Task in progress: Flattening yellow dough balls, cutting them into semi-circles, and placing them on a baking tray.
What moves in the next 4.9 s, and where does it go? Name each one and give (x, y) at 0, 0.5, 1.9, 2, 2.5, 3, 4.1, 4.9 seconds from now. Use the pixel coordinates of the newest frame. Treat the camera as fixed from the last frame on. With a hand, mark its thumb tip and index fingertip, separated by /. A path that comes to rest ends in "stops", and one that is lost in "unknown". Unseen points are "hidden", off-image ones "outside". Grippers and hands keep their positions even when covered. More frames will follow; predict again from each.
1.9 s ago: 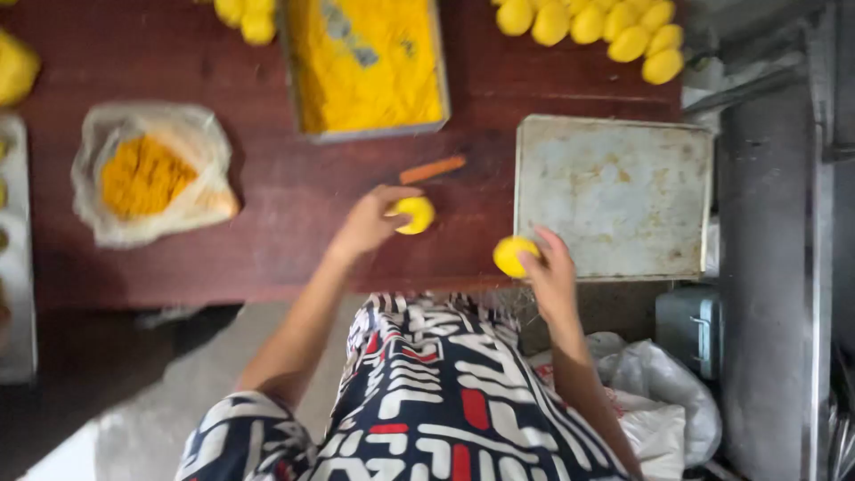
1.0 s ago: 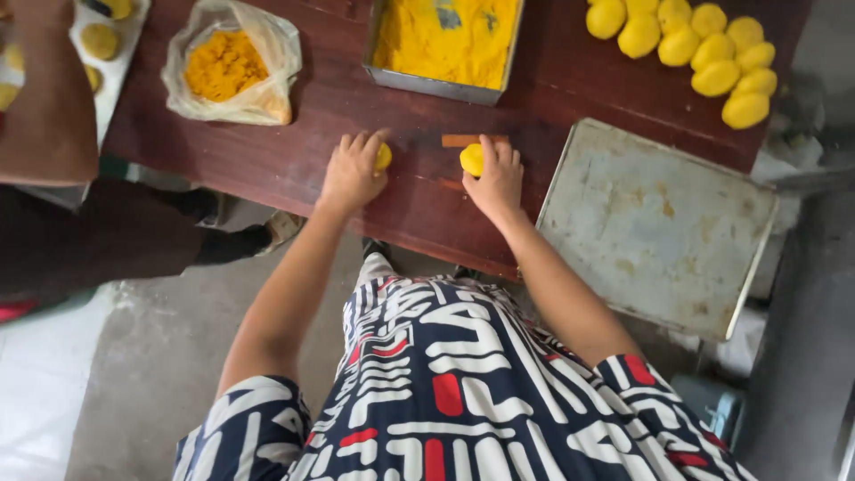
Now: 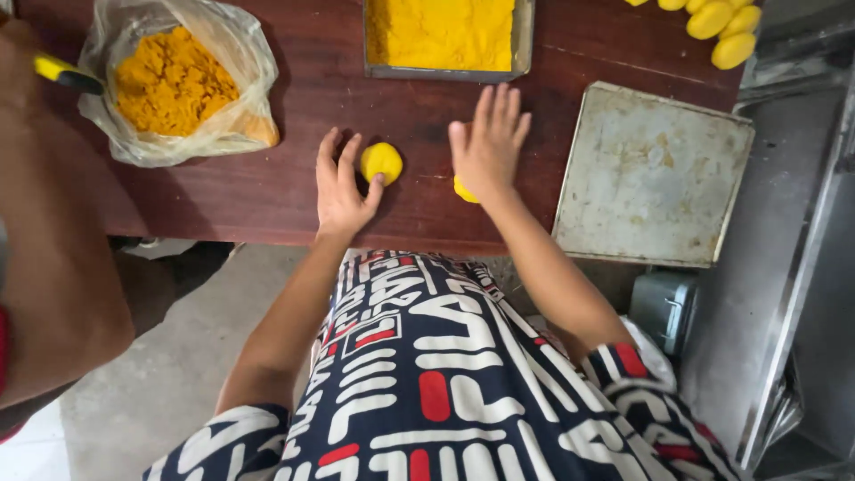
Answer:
yellow dough piece: (470, 186) (465, 189) (484, 185) (484, 173) (478, 182) (472, 186) (492, 183) (479, 193)
left hand: (379, 176)/(355, 138) (377, 177)/(352, 140) (475, 243)/(486, 207) (474, 241)/(485, 205) (473, 228)/(481, 187) (441, 243)/(435, 198) (442, 230)/(427, 193) (436, 222)/(420, 186)
right hand: (454, 129)/(485, 90) (446, 121)/(473, 91) (485, 247)/(499, 204) (485, 246)/(497, 204) (484, 230)/(503, 187) (466, 219)/(498, 176) (454, 228)/(485, 178) (471, 194)/(481, 146)

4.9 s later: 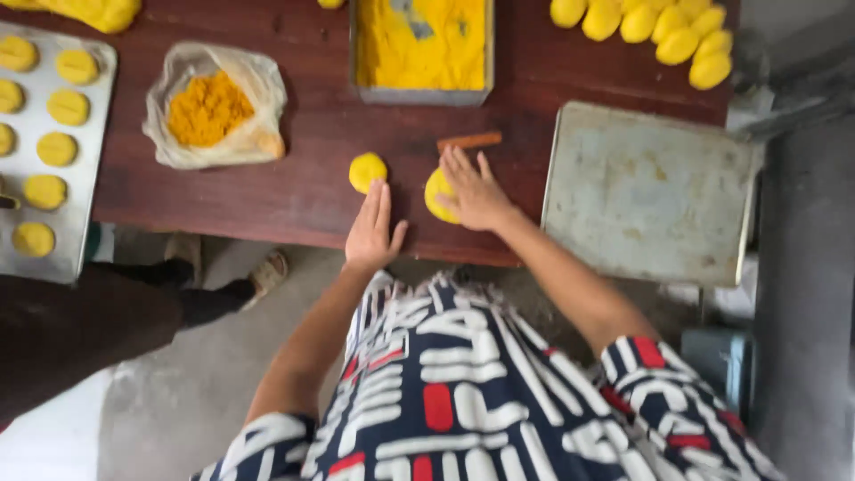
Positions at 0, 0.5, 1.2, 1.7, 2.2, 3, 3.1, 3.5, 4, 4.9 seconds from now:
yellow dough piece: (452, 194) (460, 187) (449, 189) (442, 171) (464, 190) (449, 192) stops
left hand: (401, 212)/(380, 175) (407, 226)/(389, 184) (447, 243)/(448, 199) (447, 227)/(442, 186) (445, 249)/(440, 200) (420, 239)/(417, 199) (417, 231)/(409, 193) (422, 216)/(413, 181) (434, 214)/(427, 181) (445, 210)/(438, 178)
right hand: (437, 189)/(444, 144) (454, 193)/(471, 151) (444, 241)/(456, 195) (438, 220)/(451, 181) (450, 226)/(470, 189) (457, 198)/(474, 169) (459, 195)/(475, 167) (460, 193)/(473, 161) (468, 187)/(484, 155) (538, 232)/(550, 210)

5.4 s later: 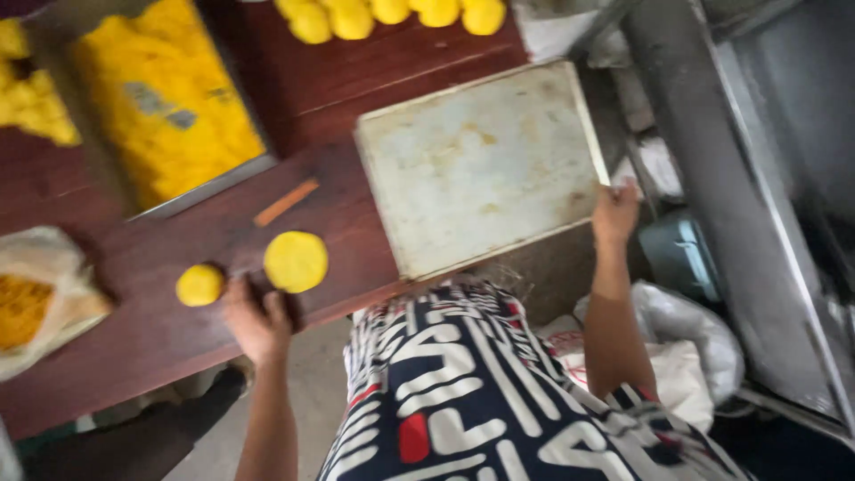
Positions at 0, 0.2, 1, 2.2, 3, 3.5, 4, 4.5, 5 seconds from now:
yellow dough piece: (295, 262) (295, 262) (295, 262) (282, 273) (304, 281) (319, 256) stops
yellow dough piece: (199, 285) (199, 285) (199, 285) (199, 285) (199, 285) (164, 307) (208, 279) (244, 297) (244, 303)
empty metal baking tray: (481, 168) (473, 172) (498, 167) (490, 171) (504, 155) (502, 167) (497, 180) (502, 178) (497, 158)
left hand: (272, 295)/(241, 276) (278, 291)/(241, 285) (280, 275)/(257, 270) (262, 274)/(244, 267) (283, 283)/(272, 274) (190, 283)/(152, 283) (193, 278)/(172, 282) (248, 310)/(207, 289) (230, 287)/(170, 257)
right hand: (612, 188)/(632, 176) (601, 180)/(597, 184) (623, 194)/(618, 183) (607, 202)/(586, 195) (565, 285)/(543, 303) (566, 254)/(550, 257) (536, 244)/(520, 252) (531, 275)/(518, 282) (489, 341)/(477, 352)

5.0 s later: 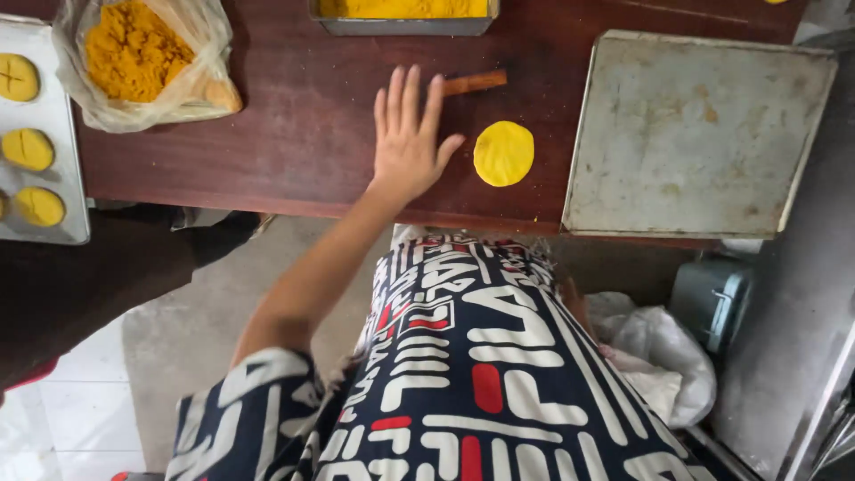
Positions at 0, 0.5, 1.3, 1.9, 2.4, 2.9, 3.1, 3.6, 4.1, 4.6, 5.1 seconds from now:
yellow dough piece: (415, 161) (418, 166) (414, 149) (431, 137) (443, 123) (421, 131) (416, 142) (412, 141) (414, 136) (410, 126) (416, 135)
empty metal baking tray: (695, 135) (682, 146) (670, 152) (674, 141) (675, 133) (695, 125) stops
left hand: (461, 136)/(435, 77) (477, 129)/(465, 75) (487, 94)/(475, 41) (471, 96)/(462, 45) (486, 120)/(467, 69) (414, 162)/(388, 114) (416, 177)/(406, 128) (365, 143)/(334, 99) (367, 139)/(330, 96) (339, 127)/(302, 87) (347, 128)/(316, 91)
right hand: (587, 301)/(562, 306) (588, 269)/(566, 270) (592, 288)/(595, 278) (602, 297)/(595, 290) (627, 269)/(606, 271) (586, 234)/(578, 218) (443, 196)/(454, 138) (393, 167)/(423, 113) (372, 163)/(404, 108) (363, 184)/(385, 127) (401, 203)/(420, 151)

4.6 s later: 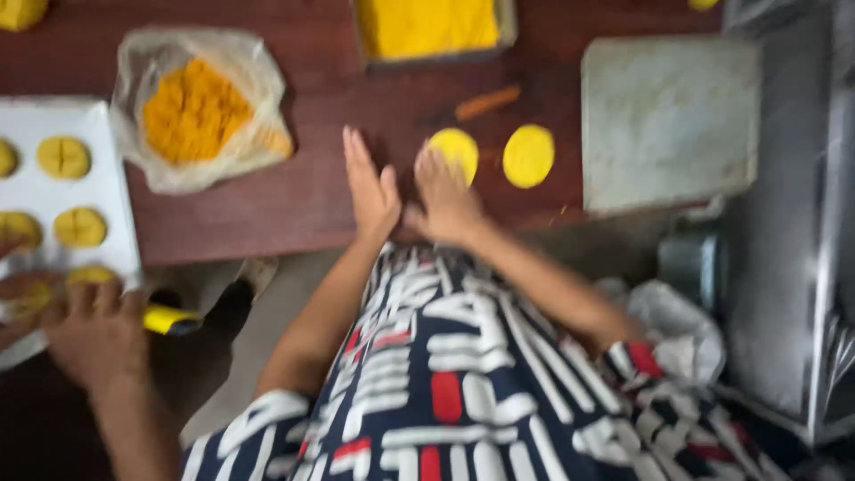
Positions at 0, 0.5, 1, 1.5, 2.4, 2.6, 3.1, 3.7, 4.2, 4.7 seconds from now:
yellow dough piece: (529, 156) (529, 156) (529, 156) (529, 156) (529, 156) (529, 156) (543, 158) (558, 162) (563, 166) (563, 166)
yellow dough piece: (450, 159) (457, 167) (448, 166) (422, 168) (498, 174) (492, 166) (483, 174) stops
yellow utility knife: (170, 319) (170, 319) (170, 319) (170, 319) (587, 210) (626, 224) (685, 206) (682, 211) hidden hidden
left hand: (389, 166)/(354, 132) (398, 166)/(367, 134) (492, 200)/(477, 151) (480, 197)/(456, 150) (537, 234)/(535, 185) (525, 193)/(523, 145) (569, 183)/(570, 135) (588, 219)/(589, 163) (568, 217)/(569, 168) (554, 186)/(555, 150)
right hand: (409, 217)/(427, 162) (447, 232)/(461, 182) (518, 218)/(525, 183) (509, 214)/(506, 188) (545, 217)/(538, 202) (594, 222)/(584, 213) (611, 214)/(640, 177) (625, 223)/(653, 187) (591, 214)/(616, 173) (560, 184)/(581, 142)

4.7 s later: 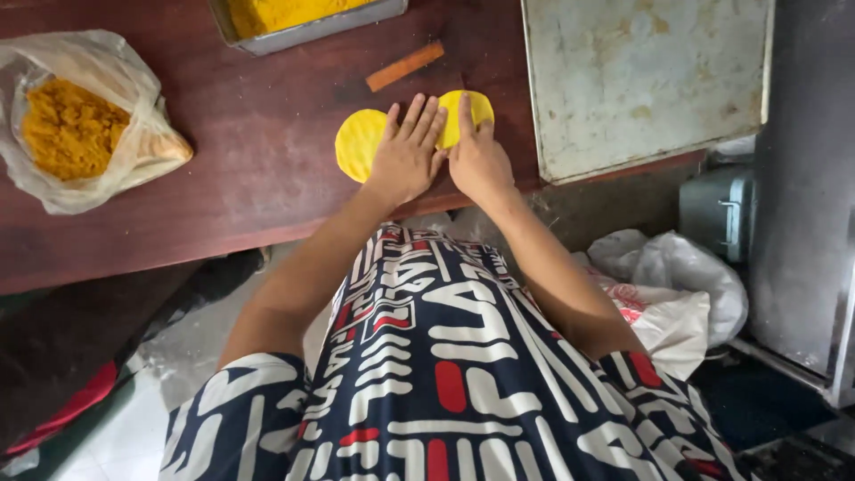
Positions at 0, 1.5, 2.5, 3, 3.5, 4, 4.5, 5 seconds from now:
yellow dough piece: (367, 144) (367, 144) (367, 144) (319, 181) (334, 161) outside outside outside
yellow dough semicircle: hidden (340, 158) (298, 195) (186, 191) (148, 182) (144, 181) (164, 186) (196, 189)
left hand: (444, 152)/(440, 109) (340, 168)/(334, 129) (288, 185)/(286, 172) (172, 200)/(160, 192) (129, 191)/(121, 180) (114, 188)/(104, 177) (126, 193)/(121, 183) (164, 173)/(123, 137)
right hand: (455, 148)/(468, 95) (356, 202)/(359, 146) (383, 121)/(376, 93) (304, 177)/(295, 148) (317, 150)/(311, 135) (260, 12)/outside outside outside

